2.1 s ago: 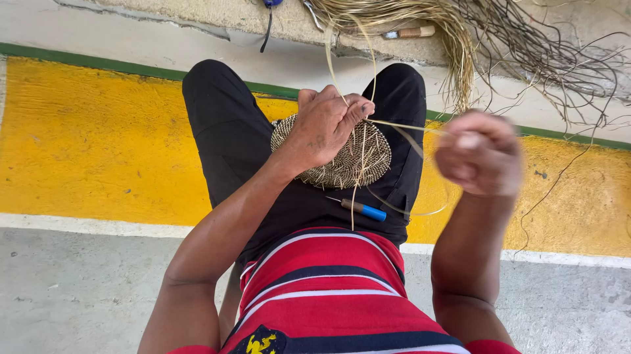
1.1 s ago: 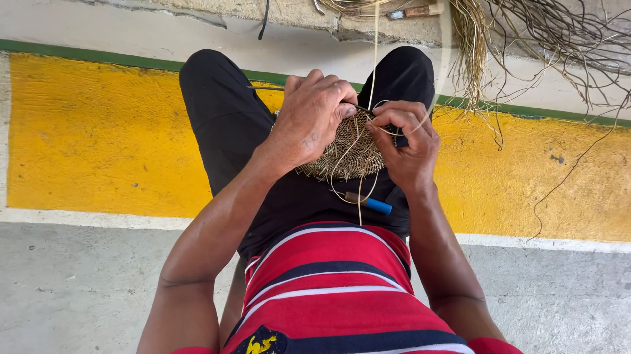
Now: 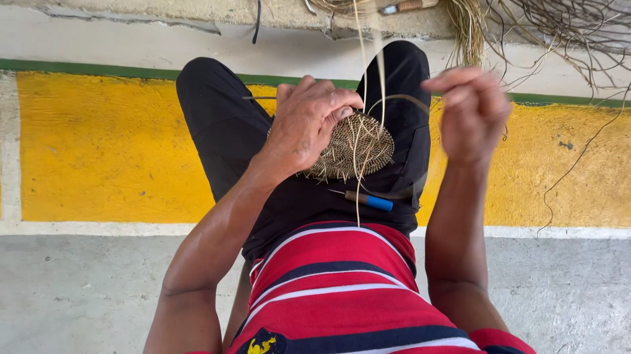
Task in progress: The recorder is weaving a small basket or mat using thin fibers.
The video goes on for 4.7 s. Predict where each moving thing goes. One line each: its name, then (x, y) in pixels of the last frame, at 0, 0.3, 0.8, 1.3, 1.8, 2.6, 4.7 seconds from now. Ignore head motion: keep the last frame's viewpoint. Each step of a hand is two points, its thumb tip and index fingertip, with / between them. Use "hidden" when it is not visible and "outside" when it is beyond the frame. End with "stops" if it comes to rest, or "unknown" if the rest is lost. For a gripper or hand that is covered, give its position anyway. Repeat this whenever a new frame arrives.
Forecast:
long pale fiber strand: (414, 100) (394, 108) (416, 118) (382, 80) (402, 80) (385, 82) hidden
left hand: (345, 116)/(360, 107) (359, 115)/(361, 115) (350, 129)/(370, 118) (357, 132)/(379, 127) (354, 127)/(380, 120) (356, 127)/(374, 124) (361, 115)/(375, 106)
right hand: (448, 92)/(448, 78) (377, 105)/(374, 101) (386, 106)/(385, 123) (402, 33)/(399, 56) (389, 83)/(384, 91) (401, 34)/(396, 43) unknown

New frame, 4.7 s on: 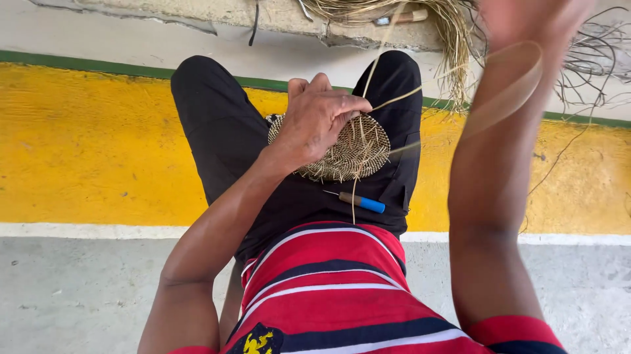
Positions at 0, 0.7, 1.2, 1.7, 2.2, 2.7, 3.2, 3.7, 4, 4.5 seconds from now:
long pale fiber strand: hidden (400, 125) (400, 117) (395, 107) (386, 99) (393, 153) (403, 128) (402, 135) (405, 136) (398, 107)
left hand: (356, 119)/(369, 110) (346, 114)/(357, 103) (349, 116)/(356, 108) (352, 115)/(357, 114) (356, 120)/(359, 119) (344, 120)/(351, 114) (346, 114)/(348, 113) (346, 116)/(346, 116) (346, 118)/(346, 116) (352, 125)/(359, 120)

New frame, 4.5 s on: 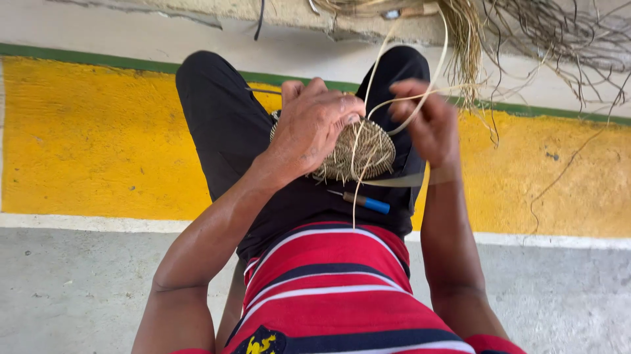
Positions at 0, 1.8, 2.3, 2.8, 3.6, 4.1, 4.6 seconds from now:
long pale fiber strand: (406, 98) (393, 62) (398, 83) (404, 59) (385, 67) (397, 45) hidden
left hand: (357, 117)/(365, 112) (349, 130)/(372, 121) (359, 127)/(379, 121) (360, 122)/(368, 116) (351, 135)/(379, 124) (354, 136)/(380, 126) (352, 118)/(373, 103)
right hand: (409, 97)/(405, 88) (425, 2)/(426, 30) (379, 90)/(380, 106) outside/(467, 5) (388, 58)/(385, 62) (401, 45)/(401, 49) unknown

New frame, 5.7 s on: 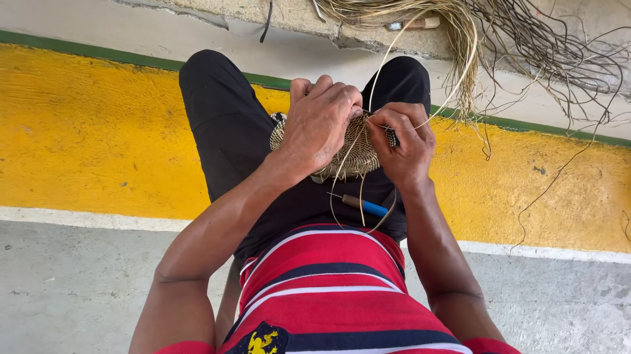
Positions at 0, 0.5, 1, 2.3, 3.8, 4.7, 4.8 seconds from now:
round woven fiber mat: (333, 145) (335, 146) (324, 106) (334, 125) (334, 120) (331, 128) (331, 127)
long pale fiber strand: (424, 122) (423, 119) (410, 99) (396, 53) (377, 43) (376, 65) (376, 65)
blue-handled awl: (363, 205) (363, 205) (363, 205) (357, 156) (345, 180) (351, 154) (352, 156)
left hand: (360, 111)/(355, 111) (360, 116)/(354, 113) (337, 92)/(321, 82) (340, 124)/(339, 113) (338, 122)/(335, 113) (334, 130)/(331, 119) (335, 130)/(332, 120)
right hand: (368, 121)/(374, 116) (370, 124)/(378, 122) (391, 175)/(397, 169) (347, 158)/(351, 129) (345, 188)/(341, 157) (352, 161)/(348, 131) (351, 162)/(348, 133)

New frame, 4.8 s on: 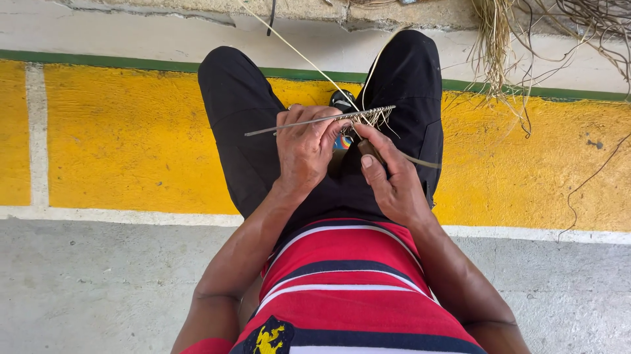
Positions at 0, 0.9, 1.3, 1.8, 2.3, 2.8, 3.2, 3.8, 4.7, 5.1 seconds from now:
round woven fiber mat: (340, 122) (338, 125) (338, 121) (339, 121) (343, 123) (340, 124) (340, 121) (343, 122) (350, 120) (353, 122)
long pale fiber strand: (383, 49) (394, 56) (394, 53) (406, 70) (409, 53) (409, 55) (410, 55) (407, 52) (409, 49) (411, 42)
right hand: (363, 156)/(359, 126) (360, 157)/(356, 125) (360, 157)/(349, 126) (367, 151)/(350, 128) (361, 157)/(357, 127) (359, 160)/(354, 128) (359, 157)/(346, 131) (355, 159)/(350, 128) (350, 148)/(347, 122) (356, 162)/(351, 129)

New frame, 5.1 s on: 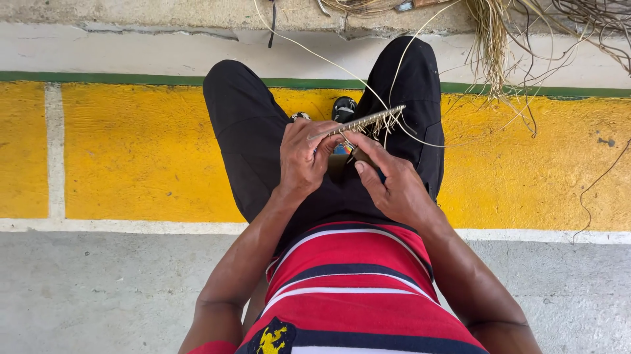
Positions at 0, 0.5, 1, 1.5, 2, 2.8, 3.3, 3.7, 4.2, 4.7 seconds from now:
round woven fiber mat: (354, 125) (353, 122) (350, 121) (352, 122) (352, 122) (353, 126) (353, 124) (352, 128) (354, 127) (341, 109)
blue-handled awl: (360, 156) (361, 154) (355, 155) (354, 151) (360, 150) (357, 156) (356, 150) (355, 159) (354, 161) (374, 172)
left hand: (341, 137)/(339, 125) (341, 134)/(339, 120) (336, 134)/(336, 120) (335, 140)/(336, 120) (341, 139)/(338, 122) (337, 140)/(338, 119) (338, 146)/(340, 123) (337, 143)/(337, 126) (335, 145)/(339, 124) (304, 113)/(305, 103)
right hand: (358, 164)/(351, 132) (360, 160)/(353, 128) (354, 162)/(347, 130) (352, 163)/(345, 132) (356, 161)/(349, 132) (355, 165)/(346, 132) (356, 159)/(349, 137) (351, 169)/(343, 136) (349, 171)/(342, 137) (367, 181)/(362, 150)

